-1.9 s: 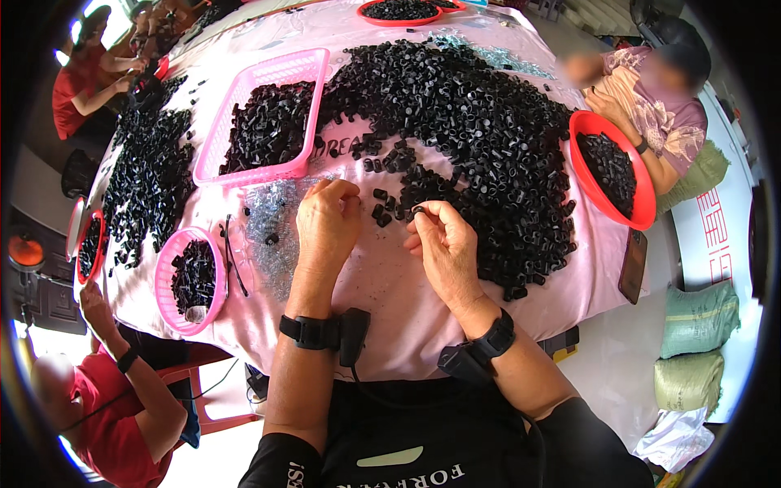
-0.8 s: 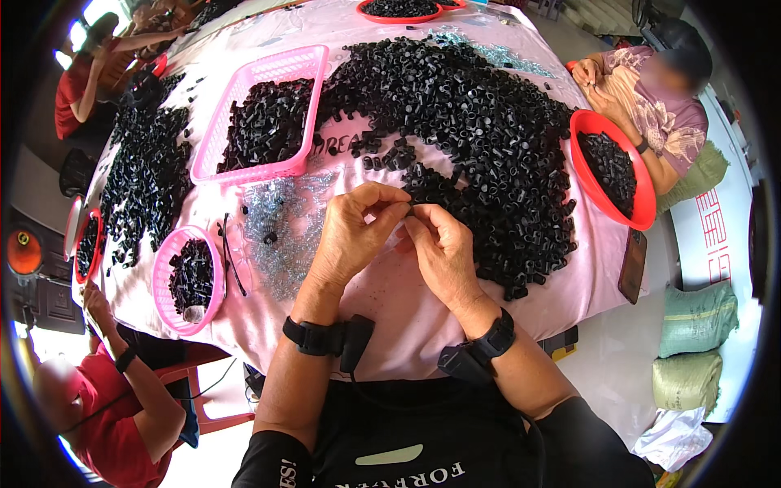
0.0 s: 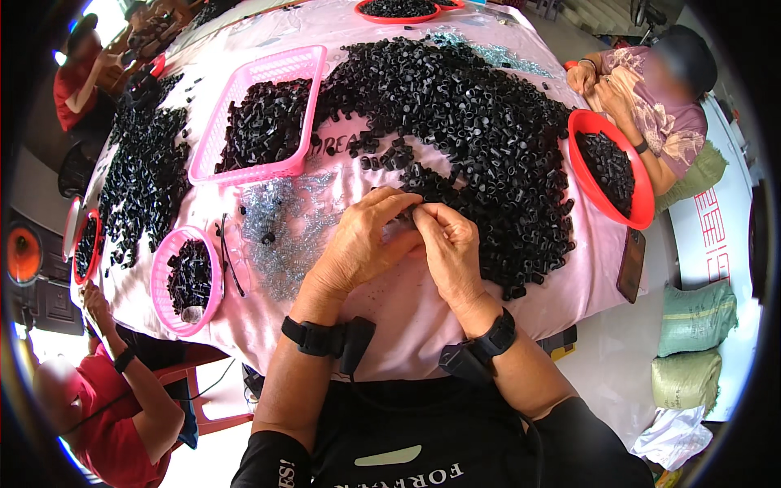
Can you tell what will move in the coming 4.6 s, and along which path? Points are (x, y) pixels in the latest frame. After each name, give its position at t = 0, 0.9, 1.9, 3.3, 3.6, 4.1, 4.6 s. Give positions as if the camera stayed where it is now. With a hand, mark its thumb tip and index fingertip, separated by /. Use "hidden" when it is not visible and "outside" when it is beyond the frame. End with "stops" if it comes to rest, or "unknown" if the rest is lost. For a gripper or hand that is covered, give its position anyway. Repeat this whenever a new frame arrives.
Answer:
small black plastic cap: (411, 210) (415, 209) (375, 212) hidden hidden hidden hidden
small black plastic cap: hidden hidden hidden (392, 227) (389, 236) (391, 232) (405, 216)
left hand: (414, 234)/(417, 200) (414, 230)/(417, 195) (375, 219)/(381, 202) (392, 182)/(405, 170) (378, 198)/(389, 187) (366, 204)/(368, 193) (379, 198)/(382, 191)
right hand: (418, 210)/(408, 217) (423, 206)/(412, 226) (404, 222)/(398, 219) (399, 230)/(394, 219) (391, 236)/(386, 230) (393, 233)/(392, 226) (408, 220)/(411, 211)

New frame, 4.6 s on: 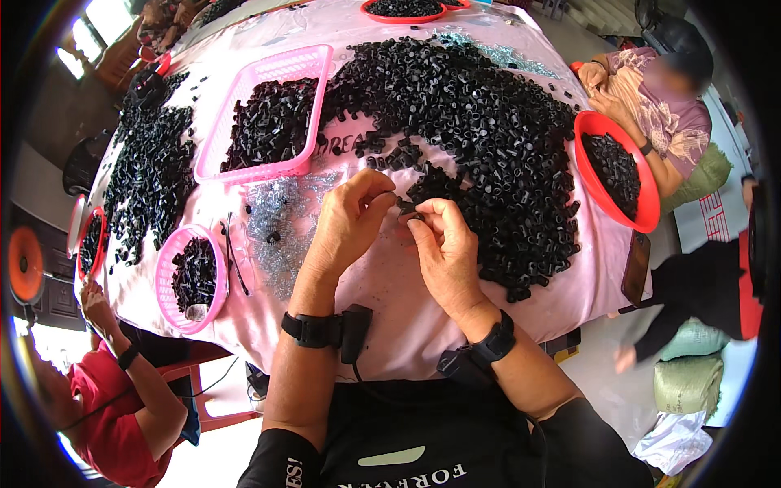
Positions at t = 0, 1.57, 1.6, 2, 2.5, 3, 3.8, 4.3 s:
left hand: (385, 197)/(388, 191) (367, 220)/(368, 210) (368, 219)/(369, 209) (393, 208)/(394, 200) (397, 210)/(400, 204) (387, 207)/(397, 195) (395, 216)/(400, 204) (396, 215)/(403, 203)

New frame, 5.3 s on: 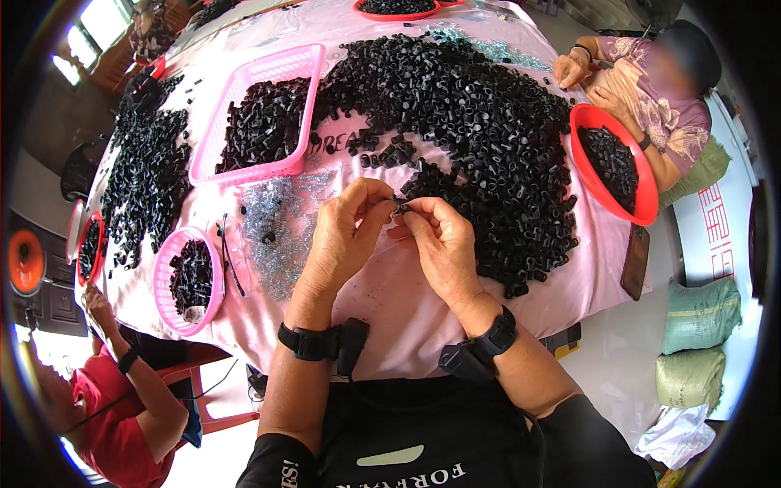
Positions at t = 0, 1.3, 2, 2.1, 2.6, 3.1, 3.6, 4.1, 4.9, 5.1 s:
left hand: (385, 207)/(386, 196) (390, 206)/(397, 197) (389, 210)/(399, 201) (390, 212)/(401, 203) (390, 207)/(393, 197) (390, 209)/(399, 198) (389, 209)/(402, 198) (404, 234)/(410, 192) (405, 224)/(410, 186) (405, 223)/(410, 185)

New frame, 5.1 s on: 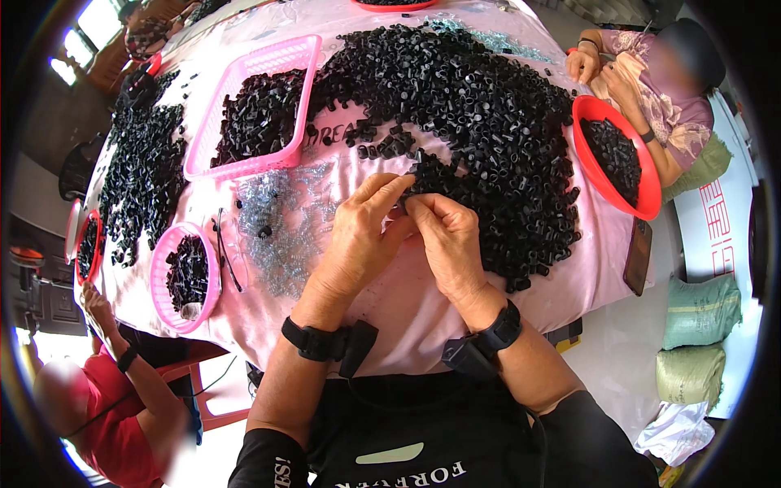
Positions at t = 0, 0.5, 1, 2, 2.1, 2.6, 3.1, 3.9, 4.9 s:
small black plastic cap: hidden hidden hidden (417, 204) (419, 202) (408, 201) (405, 202) stops
tiny metal spring: hidden hidden hidden hidden hidden hidden (387, 188) (398, 199) (398, 199)
left hand: (404, 215)/(409, 176) (407, 214)/(411, 184) (346, 167)/(343, 147) (357, 181)/(364, 168) (330, 173)/(333, 160) (321, 189)/(325, 182) (372, 194)/(378, 182) (389, 204)/(392, 195) (385, 207)/(391, 197)
right hand: (411, 200)/(399, 204) (420, 195)/(403, 208) (465, 182)/(447, 167) (408, 210)/(403, 201) (410, 208)/(405, 197) (410, 207)/(402, 192) (406, 207)/(399, 199) (405, 208)/(400, 209) (404, 207)/(401, 207)

